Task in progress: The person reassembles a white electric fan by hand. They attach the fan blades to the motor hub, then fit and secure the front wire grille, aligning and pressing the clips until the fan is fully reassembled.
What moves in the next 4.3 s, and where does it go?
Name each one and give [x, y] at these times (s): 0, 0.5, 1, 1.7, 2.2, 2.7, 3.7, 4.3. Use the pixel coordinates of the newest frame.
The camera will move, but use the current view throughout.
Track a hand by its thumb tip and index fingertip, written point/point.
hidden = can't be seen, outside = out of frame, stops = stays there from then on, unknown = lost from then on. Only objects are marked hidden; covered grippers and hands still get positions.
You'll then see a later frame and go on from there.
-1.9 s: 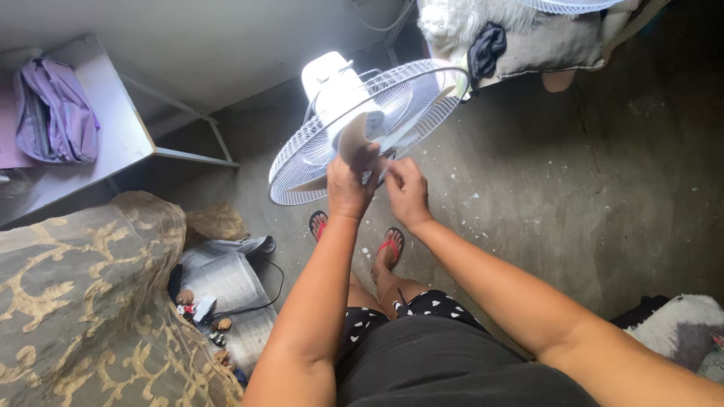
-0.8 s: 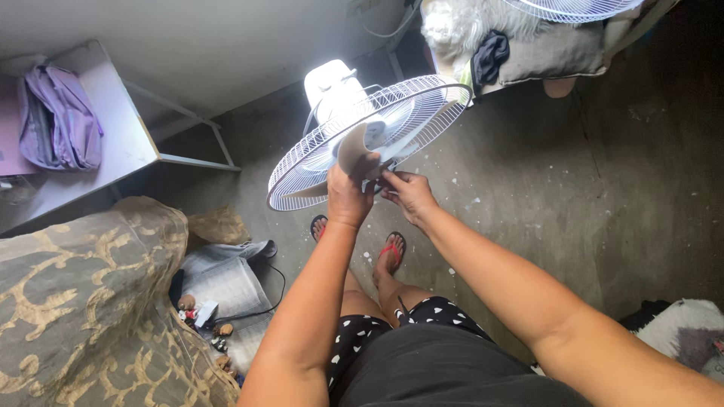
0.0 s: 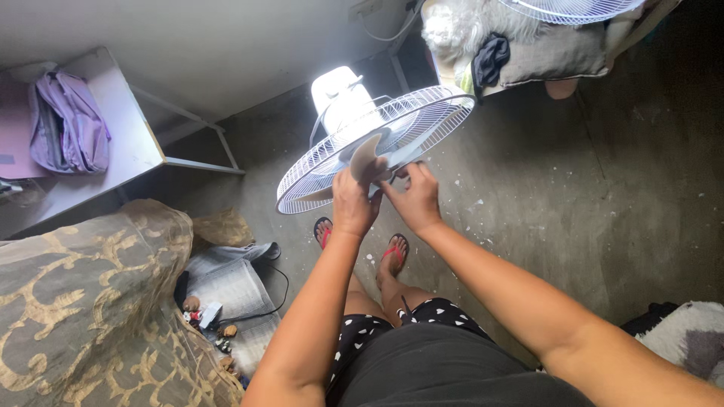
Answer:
left hand: [379, 186]/[381, 158] [380, 188]/[341, 173] [374, 177]/[355, 167] [376, 179]/[370, 160] [371, 166]/[362, 165] stops
right hand: [381, 183]/[398, 175] [360, 129]/[353, 105] [338, 103]/[339, 92] [395, 178]/[379, 187] [385, 178]/[378, 179] [373, 185]/[384, 176] [391, 177]/[377, 185] [377, 185]/[382, 184]

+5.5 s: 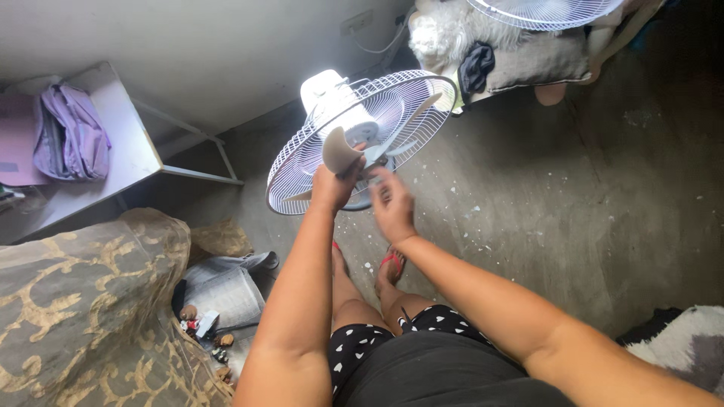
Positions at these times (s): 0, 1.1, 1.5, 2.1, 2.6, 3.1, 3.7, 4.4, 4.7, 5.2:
white electric stand fan: [352, 125] [352, 128] [352, 130] [350, 122] [371, 126] stops
translucent brown three-blade fan rotor: [360, 161] [361, 165] [363, 166] [363, 162] [388, 159] stops
small round blade locking cap: [369, 173] [372, 177] [372, 179] [384, 163] stops
white front wire grille: [543, 8] [543, 8] [543, 8] [543, 8] [543, 8] [543, 8] outside [618, 5] [577, 93] [596, 150]
left hand: [363, 160]/[363, 145] [366, 164]/[356, 166] [366, 165]/[357, 168] [348, 172]/[330, 162] [474, 144]/[462, 134] [615, 17]/[600, 18] [537, 10]/[527, 21] [553, 3]/[584, 8] [536, 94]/[545, 107] [470, 173]/[478, 182]
right hand: [369, 191]/[373, 180] [384, 176]/[371, 184] [379, 177]/[372, 188] [402, 172]/[393, 188] [481, 123]/[467, 129] [611, 23]/[605, 18] [604, 17]/outside outside outside/[712, 35] outside

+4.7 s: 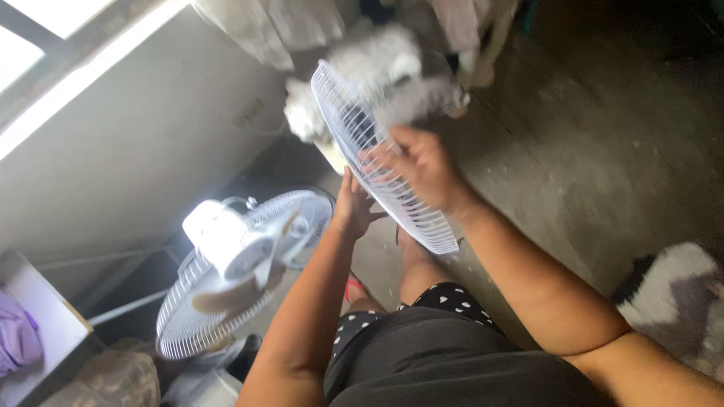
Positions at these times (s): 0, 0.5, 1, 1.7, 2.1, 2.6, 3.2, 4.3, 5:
white electric stand fan: [240, 253] [240, 253] [240, 253] [240, 253] [240, 253] [240, 253] [240, 253] [215, 251] [210, 251]
white front wire grille: [379, 161] [428, 185] [385, 246] [289, 311] [264, 293] [259, 279] [253, 283] [251, 285] [241, 278]
left hand: [346, 173]/[371, 170] [335, 246]/[355, 243] [308, 305]/[325, 319] [169, 403]/[184, 404] [103, 380]/[106, 380] [102, 356]/[100, 360] [99, 357]/[93, 361] [105, 359]/[97, 363] [113, 355]/[103, 359]
right hand: [376, 153]/[369, 156] [555, 159]/[531, 160] [487, 212]/[495, 188] [294, 268]/[304, 270] [248, 242]/[257, 238] [225, 221]/[237, 215] [225, 229]/[237, 221] [234, 235]/[247, 227] [218, 226]/[226, 220]

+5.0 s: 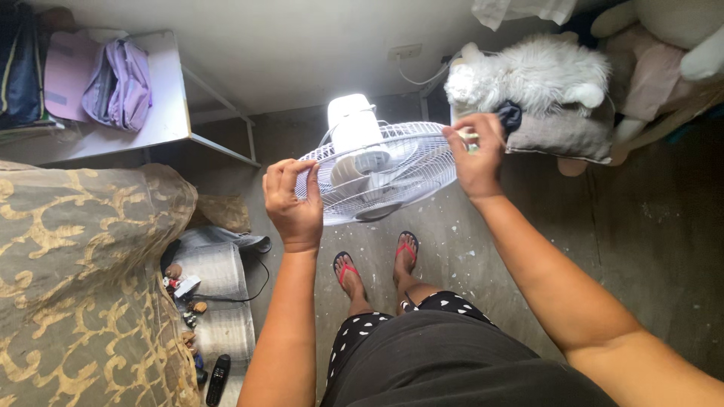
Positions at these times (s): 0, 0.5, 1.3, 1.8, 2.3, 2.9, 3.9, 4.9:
white electric stand fan: [360, 144] [356, 143] [346, 155] [344, 157] [345, 159] stops
left hand: [317, 168]/[311, 165] [443, 153]/[447, 137] [460, 139]/[452, 129] [455, 137]/[453, 117] [455, 131]/[450, 119] [458, 137]/[451, 123] [450, 135]/[448, 123] [450, 140]/[448, 126]
right hand: [446, 130]/[457, 130] [483, 160]/[483, 150] [476, 150]/[461, 151] [474, 149]/[458, 151] [472, 155]/[463, 149] [468, 157]/[470, 150] [472, 151]/[476, 127] [473, 144]/[446, 147]

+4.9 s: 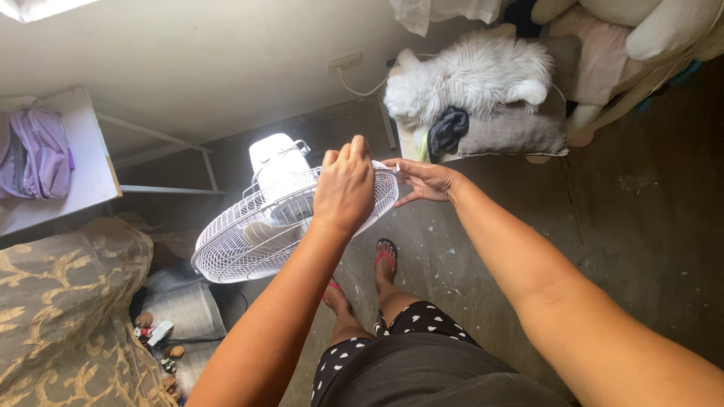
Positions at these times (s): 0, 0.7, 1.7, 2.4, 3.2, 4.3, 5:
white electric stand fan: [287, 191] [285, 197] [286, 190] [292, 191] [292, 192] [252, 225] [241, 227]
white front wire grille: [297, 231] [298, 237] [297, 232] [300, 234] [299, 236] [268, 261] [275, 251]
left hand: [364, 173]/[361, 158] [367, 171]/[362, 159] [387, 175]/[385, 170] [386, 173]/[388, 169] [389, 173]/[388, 172] [228, 238]/[222, 217] [208, 284]/[207, 276]
right hand: [398, 164]/[379, 167] [401, 169]/[389, 163] [397, 179]/[394, 173] [401, 184]/[394, 168] [400, 169]/[397, 177] [304, 207]/[301, 199] [193, 295]/[186, 293]

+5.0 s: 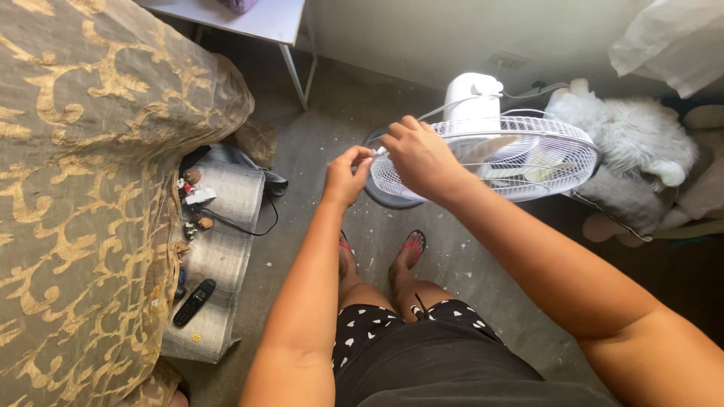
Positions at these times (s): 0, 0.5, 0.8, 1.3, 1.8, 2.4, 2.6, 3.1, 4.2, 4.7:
white electric stand fan: [475, 129] [467, 123] [465, 121] [468, 122] [472, 122] [472, 118] [474, 115] [474, 120] [447, 128] [437, 126]
white front wire grille: [489, 170] [483, 166] [485, 164] [486, 166] [490, 163] [489, 158] [491, 155] [489, 160] [444, 173] [422, 166]
left hand: [368, 160]/[370, 154] [375, 166]/[379, 160] [375, 170]/[380, 164] [374, 166]/[377, 158] [375, 165]/[378, 156] [371, 152]/[378, 155] [372, 149]/[379, 153] [374, 149]/[380, 153] [383, 199]/[387, 199] [421, 194]/[436, 186]
right hand: [397, 156]/[390, 151] [386, 159]/[391, 154] [391, 163]/[395, 157] [368, 159]/[392, 144] [369, 163]/[393, 150] [392, 161]/[390, 132] [387, 149]/[385, 141] [385, 148]/[381, 142] [482, 216]/[473, 210] [485, 204]/[479, 197]

